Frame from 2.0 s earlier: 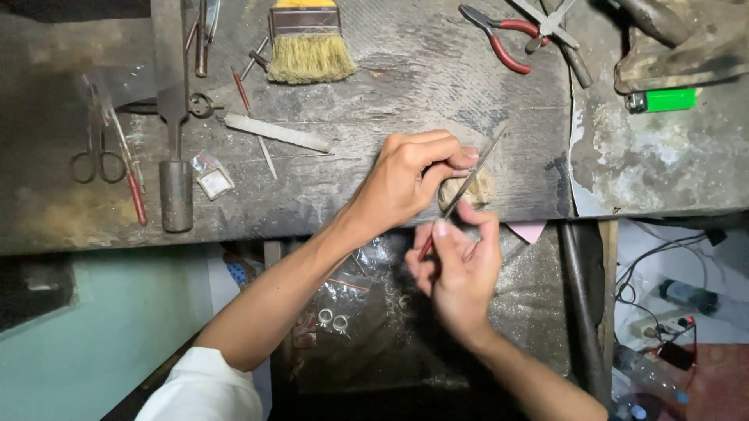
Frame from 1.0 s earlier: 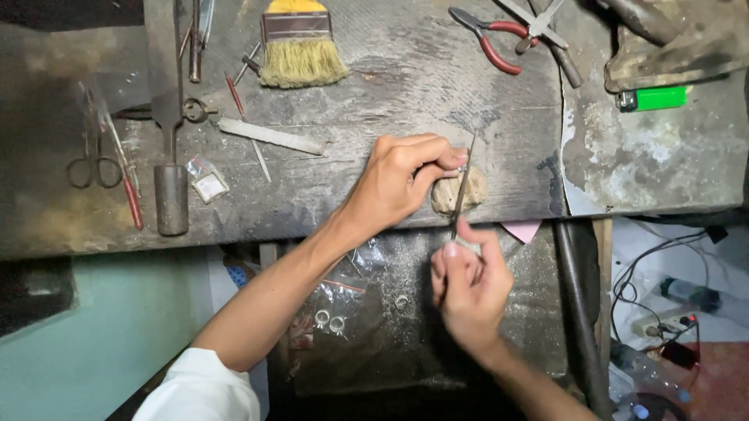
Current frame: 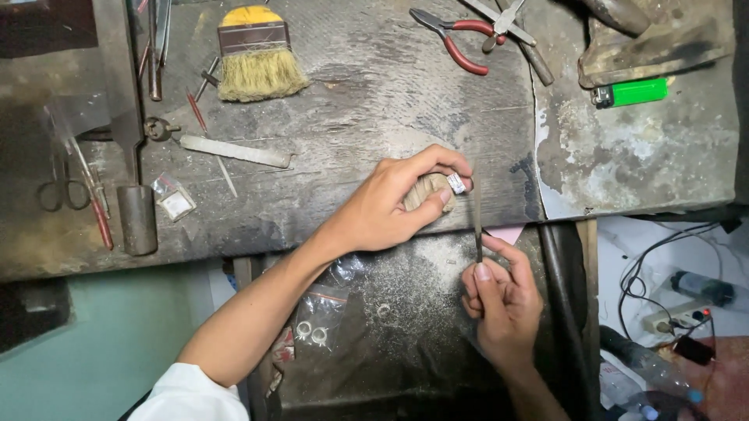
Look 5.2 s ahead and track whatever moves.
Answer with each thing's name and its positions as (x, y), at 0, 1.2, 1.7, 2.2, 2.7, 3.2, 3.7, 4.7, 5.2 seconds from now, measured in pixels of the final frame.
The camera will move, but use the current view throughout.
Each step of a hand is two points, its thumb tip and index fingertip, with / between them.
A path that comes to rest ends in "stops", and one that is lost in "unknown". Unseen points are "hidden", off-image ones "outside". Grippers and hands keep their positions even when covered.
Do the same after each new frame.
thin metal file with red handle: (477, 228) (452, 221) (435, 228) (440, 193) (435, 209) (430, 219) (435, 197) (434, 186) (435, 203)
small silver ring: (455, 184) (429, 174) stops
left hand: (445, 194)/(469, 171) (421, 170)/(432, 168) (422, 176)/(429, 171) (421, 172)/(416, 183) (422, 171)/(417, 184) (426, 175)/(427, 184) (428, 173)/(427, 182) (416, 167)/(412, 186) (430, 176)/(425, 182)
right hand: (481, 269)/(482, 241) (448, 274)/(458, 237) (430, 276)/(441, 244) (424, 245)/(431, 226) (418, 257)/(418, 244) (413, 267)/(409, 253) (415, 245)/(415, 230) (414, 216)/(426, 211) (424, 249)/(418, 238)

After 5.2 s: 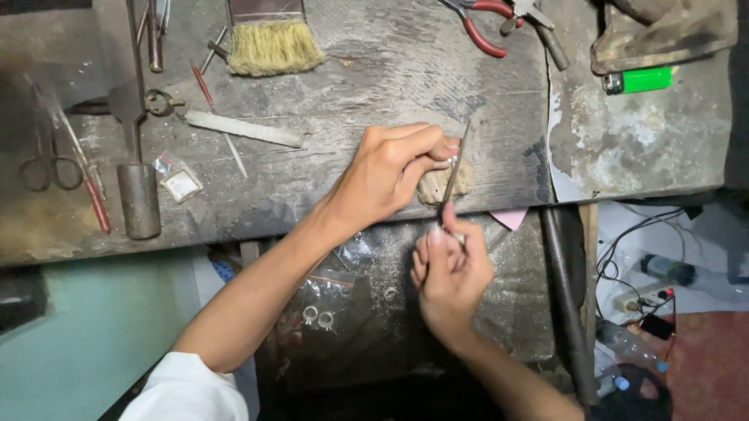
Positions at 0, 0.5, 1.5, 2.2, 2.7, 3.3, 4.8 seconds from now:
thin metal file with red handle: (449, 187) (449, 208) (459, 210) (465, 207) (458, 176) (450, 183) (458, 211)
right hand: (437, 233)/(431, 222) (441, 253)/(433, 243) (457, 260)/(452, 244) (470, 252)/(457, 249) (463, 223)/(455, 214) (439, 228)/(438, 214) (438, 245)/(457, 221)

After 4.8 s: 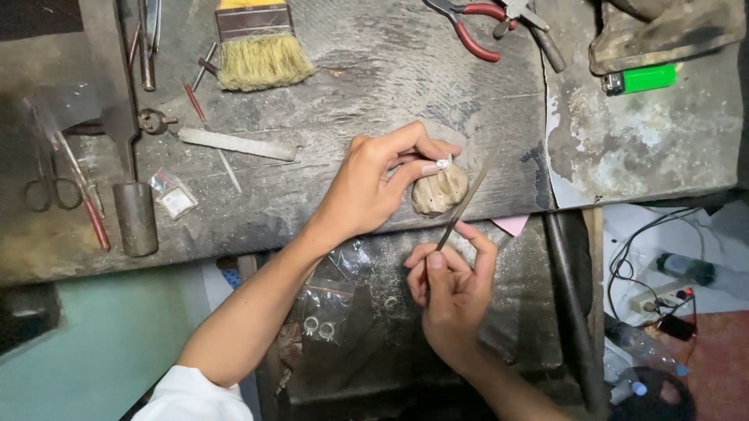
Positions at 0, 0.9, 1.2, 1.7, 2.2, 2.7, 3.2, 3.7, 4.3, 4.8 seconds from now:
thin metal file with red handle: (454, 220) (430, 209) (432, 205) (433, 201) (425, 204) (421, 204) (429, 191) (428, 193) (445, 206) (488, 231)
small silver ring: (444, 164) (446, 168) (446, 168) (444, 169) (445, 169) (444, 169) (445, 170) (445, 172) (447, 169) (470, 174)
left hand: (432, 163)/(438, 165) (435, 165)/(439, 171) (445, 169)/(442, 172) (444, 167)/(441, 172) (441, 162)/(437, 175) (443, 165)/(444, 169) (433, 164)/(437, 172) (438, 164)/(450, 166) (436, 169)/(460, 156) (473, 186)/(480, 159)
right hand: (434, 256)/(453, 230) (405, 257)/(410, 240) (405, 250)/(411, 231) (406, 244)/(414, 229) (393, 245)/(406, 238) (394, 241)/(405, 228) (394, 226)/(414, 218) (403, 214)/(427, 204) (425, 252)/(446, 218) (478, 269)/(487, 233)

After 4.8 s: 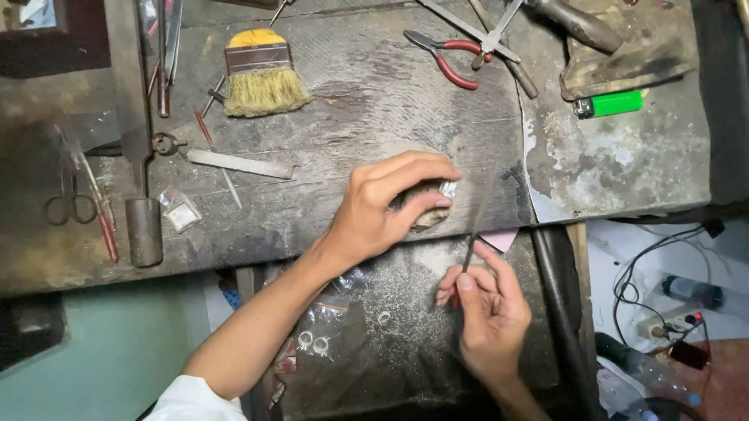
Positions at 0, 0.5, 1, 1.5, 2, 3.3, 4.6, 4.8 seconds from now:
thin metal file with red handle: (472, 243) (480, 230) (478, 233) (478, 235) (465, 211) (494, 242) (458, 259) (459, 256)
small silver ring: (448, 188) (460, 212) (459, 208) (458, 210) (458, 210) (466, 219) (449, 211) (449, 213)
left hand: (452, 199)/(457, 174) (460, 216)/(452, 211) (461, 224)/(463, 205) (455, 217)/(473, 209) (455, 215)/(475, 204) (476, 222)/(474, 205) (448, 216)/(443, 224) (447, 213)/(441, 227)
right hand: (463, 280)/(471, 246) (488, 259)/(488, 232) (484, 259)/(485, 236) (492, 257)/(491, 240) (475, 240)/(477, 221) (487, 281)/(483, 259) (457, 301)/(458, 277) (456, 291)/(460, 267)

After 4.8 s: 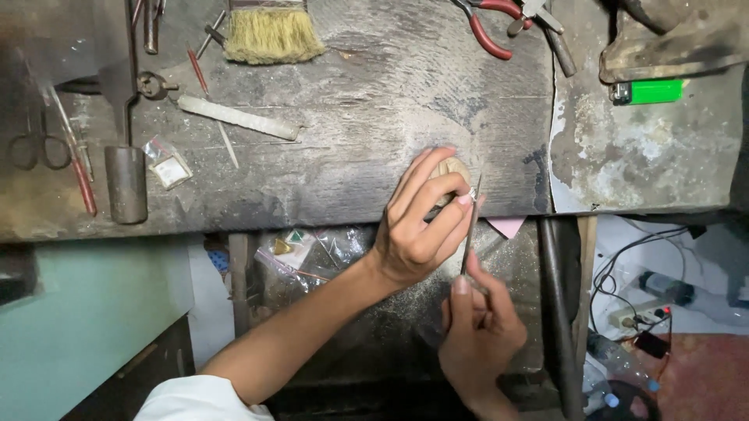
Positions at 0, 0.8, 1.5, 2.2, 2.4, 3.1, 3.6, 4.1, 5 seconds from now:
thin metal file with red handle: (468, 240) (473, 238) (481, 232) (476, 237) (476, 214) (477, 211) (472, 221) (479, 214) (477, 197)
right hand: (461, 275)/(468, 251) (465, 274)/(471, 257) (478, 272)/(480, 258) (469, 278)/(476, 257) (464, 261)/(467, 242) (464, 250)/(469, 230) (457, 254)/(462, 240) (473, 261)/(476, 238) (479, 236)/(479, 216)

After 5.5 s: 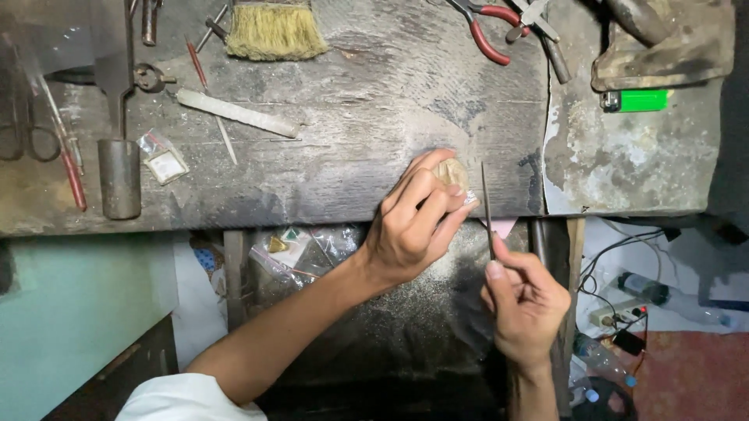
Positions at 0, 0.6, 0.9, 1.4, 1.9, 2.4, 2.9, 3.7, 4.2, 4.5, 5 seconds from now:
thin metal file with red handle: (488, 225) (472, 233) (467, 238) (470, 207) (460, 237) (469, 212) (461, 245) (482, 215) (486, 228) (473, 206) (501, 206)
left hand: (472, 200)/(457, 203) (464, 193)/(449, 203) (462, 190)/(448, 203) (461, 194)/(450, 202) (461, 191)/(448, 204) (458, 193)/(449, 203) (462, 190)/(445, 205) (471, 194)/(451, 197) (472, 193)/(451, 194) (465, 191)/(452, 197) (473, 196)/(451, 205)
right hand: (491, 265)/(491, 245) (465, 276)/(469, 258) (456, 279)/(463, 258) (461, 242)/(465, 221) (448, 274)/(453, 254) (458, 248)/(465, 228) (451, 280)/(457, 262) (483, 251)/(485, 227) (486, 264)/(486, 241) (480, 244)/(475, 219) (499, 243)/(500, 218)

